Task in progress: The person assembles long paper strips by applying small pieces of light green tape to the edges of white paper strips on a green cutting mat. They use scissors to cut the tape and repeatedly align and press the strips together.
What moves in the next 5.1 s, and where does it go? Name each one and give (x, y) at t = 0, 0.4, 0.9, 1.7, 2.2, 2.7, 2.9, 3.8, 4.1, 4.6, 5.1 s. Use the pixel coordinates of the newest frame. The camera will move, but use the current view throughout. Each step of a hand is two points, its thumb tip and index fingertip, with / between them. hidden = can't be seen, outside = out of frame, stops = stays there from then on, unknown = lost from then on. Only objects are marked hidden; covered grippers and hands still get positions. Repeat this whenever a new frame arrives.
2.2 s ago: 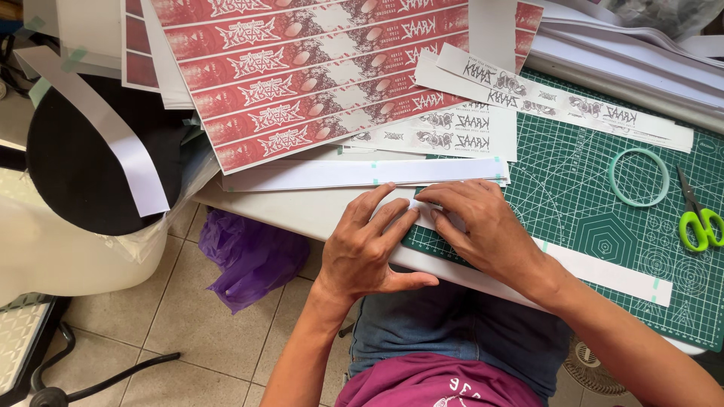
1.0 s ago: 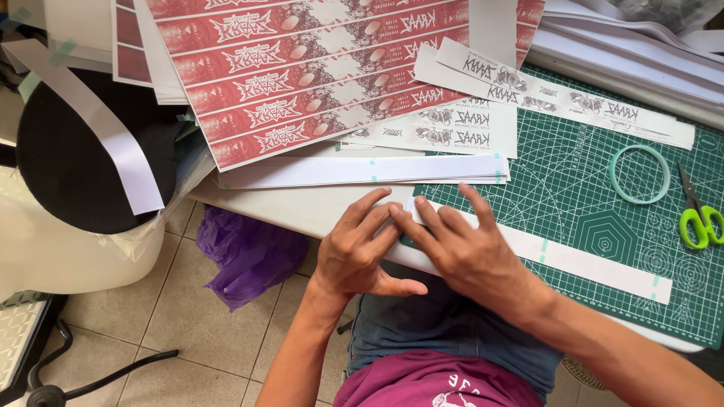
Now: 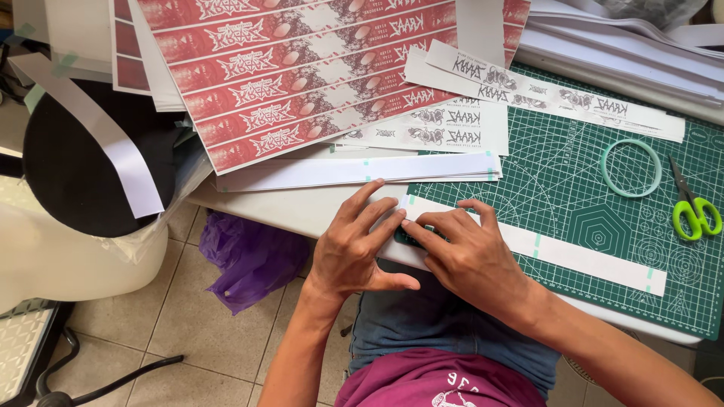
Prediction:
white strip with green tape tabs: (532, 244) (529, 244) (529, 244) (530, 243) (547, 249) (564, 253) (573, 255) (546, 248) (532, 245) (545, 249) (537, 256)
left hand: (426, 287)/(399, 212) (425, 287)/(401, 212) (424, 288)/(400, 211) (422, 295)/(396, 214) (423, 293)/(396, 216) (426, 299)/(404, 222) (426, 298)/(404, 223) (436, 292)/(418, 214) (443, 288)/(424, 217) (453, 292)/(422, 208) (495, 278)/(500, 241)
right hand: (426, 254)/(407, 222) (413, 239)/(413, 222) (410, 226)/(413, 217) (408, 215)/(413, 208) (411, 213)/(417, 195) (413, 212)/(431, 203) (426, 208)/(440, 202) (521, 373)/(517, 354) (579, 365)/(577, 352) (652, 329)/(685, 295) (627, 342)/(652, 309)

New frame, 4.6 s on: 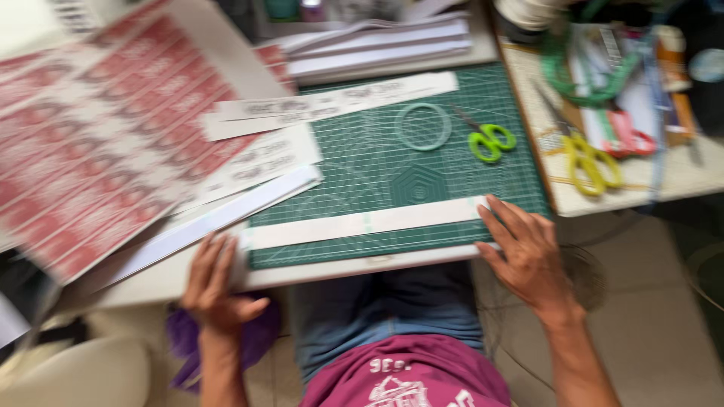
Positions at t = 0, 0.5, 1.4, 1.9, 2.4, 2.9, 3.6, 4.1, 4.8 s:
white strip with green tape tabs: (366, 223) (376, 228) (437, 241) (367, 232) (301, 234) (215, 228) (207, 224) stops
left hand: (271, 294)/(233, 237) (333, 265)/(314, 234) (370, 260)/(362, 254) (238, 297)/(235, 266) (164, 307)/(151, 286) (75, 295)/(61, 302) (59, 293)/(49, 303) (53, 302)/(47, 307) (350, 171)/(343, 163)
right hand: (478, 248)/(483, 209) (470, 268)/(470, 232) (508, 238)/(501, 217) (481, 197)/(473, 168) (385, 196)/(372, 171) (286, 189)/(279, 166) (271, 173)/(264, 149) (337, 185)/(333, 167) (504, 194)/(516, 177)

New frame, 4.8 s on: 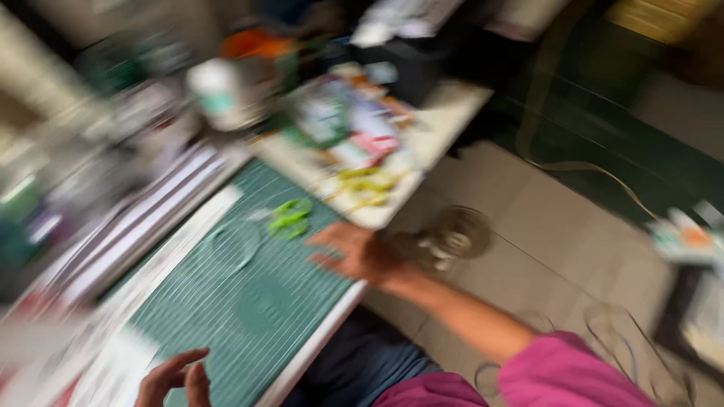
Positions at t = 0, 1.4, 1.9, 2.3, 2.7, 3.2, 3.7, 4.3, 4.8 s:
white paper strip with black printed logos: (158, 271) (158, 271) (158, 271) (158, 271) (140, 285) (149, 280) (137, 275) (271, 306) (278, 302)
left hand: (196, 332)/(184, 332) (369, 220)/(372, 215) (292, 365)/(277, 361) outside outside outside outside outside outside/(216, 401)
right hand: (316, 260)/(314, 240) (411, 248)/(414, 219) (306, 268)/(303, 261) (239, 255)/(237, 245) (165, 261)/(149, 249) (176, 262)/(164, 244) (152, 240)/(154, 235) (288, 267)/(289, 260) (300, 275)/(293, 264)

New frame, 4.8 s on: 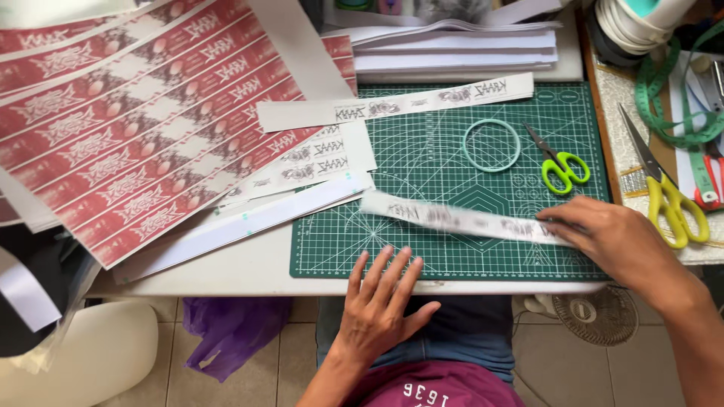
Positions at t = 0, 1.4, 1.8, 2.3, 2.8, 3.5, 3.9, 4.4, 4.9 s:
white paper strip with black printed logos: (475, 223) (426, 240) (429, 241) stops
left hand: (437, 300)/(418, 258) (387, 300)/(363, 254) (383, 294)/(361, 252) (383, 293)/(363, 251) (382, 292)/(362, 252) (380, 291)/(362, 251) (381, 289)/(362, 251) (378, 293)/(362, 251) (377, 294)/(362, 246)
right hand: (546, 232)/(545, 217) (551, 278)/(547, 252) (552, 280)/(550, 253) (556, 290)/(555, 265) (552, 284)/(553, 260) (552, 281)/(551, 255) (555, 279)/(553, 254) (605, 267)/(590, 253) (536, 44)/(537, 27)

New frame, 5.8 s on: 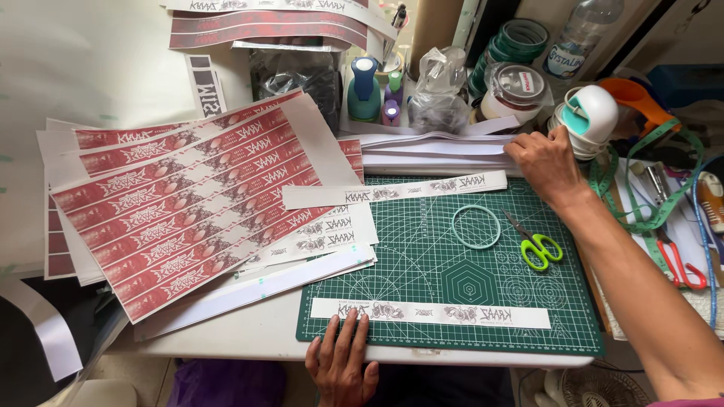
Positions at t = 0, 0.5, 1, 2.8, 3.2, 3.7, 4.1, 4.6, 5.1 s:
plain white satin strip: hidden hidden (437, 145) (517, 344) (450, 355) (427, 321) (425, 307) stops
left hand: (378, 351)/(365, 306) (379, 353)/(366, 307) (379, 353)/(366, 307) (361, 347)/(367, 343) (309, 345)/(314, 342) (309, 308)/(304, 302) (315, 298)/(309, 290) (313, 300)/(307, 298) (311, 303)/(304, 298)
right hand: (510, 142)/(505, 144) (510, 144)/(508, 153) (505, 151)/(502, 144) (619, 342)/(630, 340) (579, 370)/(578, 356) (561, 336)/(562, 327) (550, 317)/(556, 308) (543, 313)/(550, 301) (541, 313)/(548, 299)

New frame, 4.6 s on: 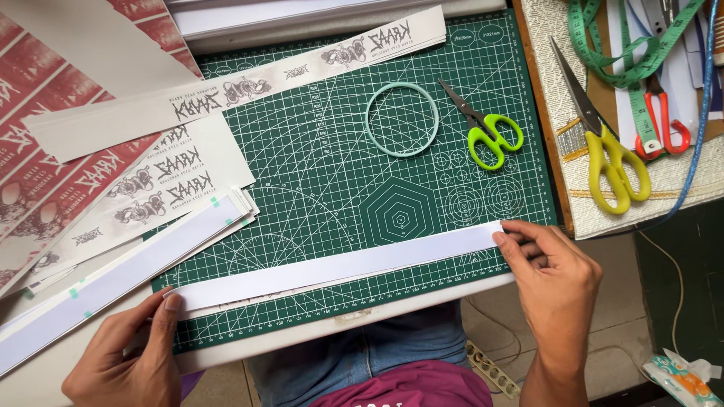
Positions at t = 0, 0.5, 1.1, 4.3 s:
left hand: (173, 298)/(165, 295) (173, 300)/(162, 294) (174, 303)/(164, 298) (166, 309)/(150, 293)

